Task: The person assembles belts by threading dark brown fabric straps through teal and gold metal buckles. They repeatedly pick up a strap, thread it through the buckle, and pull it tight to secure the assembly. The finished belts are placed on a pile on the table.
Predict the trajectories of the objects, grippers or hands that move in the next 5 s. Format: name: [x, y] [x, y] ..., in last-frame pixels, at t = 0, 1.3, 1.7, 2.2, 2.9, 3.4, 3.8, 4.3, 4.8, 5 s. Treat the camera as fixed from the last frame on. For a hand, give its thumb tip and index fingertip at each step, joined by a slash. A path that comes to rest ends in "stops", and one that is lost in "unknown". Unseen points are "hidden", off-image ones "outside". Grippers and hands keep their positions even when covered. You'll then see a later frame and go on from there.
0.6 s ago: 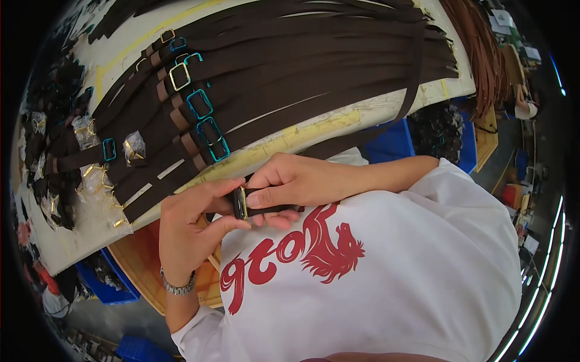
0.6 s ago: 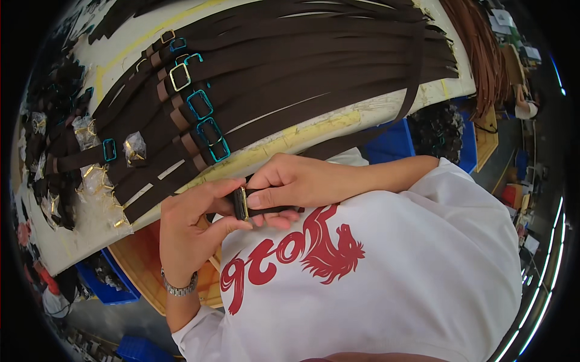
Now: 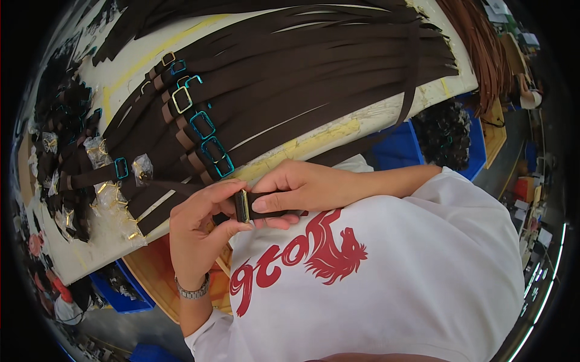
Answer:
dark brown fabric strap with plastic-wrapped clasp: [263, 208] [187, 152] [140, 163] [251, 205] [254, 212] [262, 217] [254, 210] [261, 217] [265, 208] [266, 209]
gold metal buckle: [244, 206] [167, 163] [160, 148] [240, 221] [245, 225] [254, 236] [236, 220] [243, 233] [247, 222] [249, 226]
left hand: [251, 228]/[239, 185] [159, 182]/[150, 151] [45, 220]/[80, 193] [193, 218]/[198, 208] [228, 235]/[227, 236] [246, 242]/[249, 246] [231, 222]/[240, 229] [242, 237]/[244, 240] [246, 227]/[242, 231] [247, 229]/[245, 232]
right hand: [253, 207]/[267, 227] [178, 189]/[158, 162] [203, 140]/[202, 112] [272, 224]/[243, 204] [252, 222]/[255, 227] [259, 227]/[255, 224] [259, 234]/[226, 208] [267, 247]/[230, 219] [270, 241]/[238, 212] [273, 245]/[239, 217]

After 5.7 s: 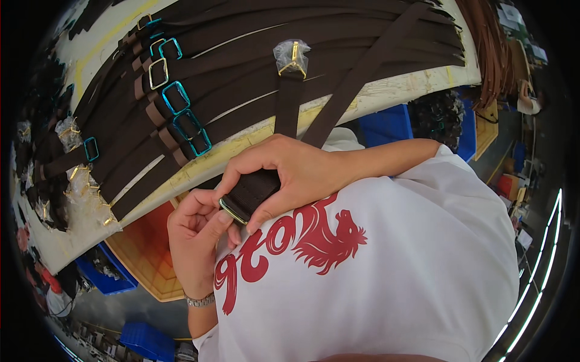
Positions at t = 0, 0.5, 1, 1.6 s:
dark brown fabric strap with plastic-wrapped clasp: [253, 192] [247, 195] [245, 211] [212, 159]
gold metal buckle: [234, 211] [234, 223] [227, 233] [226, 200]
left hand: [227, 209]/[225, 198] [217, 206]/[214, 184] [193, 200]/[203, 182] [195, 172]/[203, 153]
right hand: [256, 228]/[223, 194] [255, 237]/[227, 203] [250, 255]/[233, 223] [245, 161]/[202, 139]

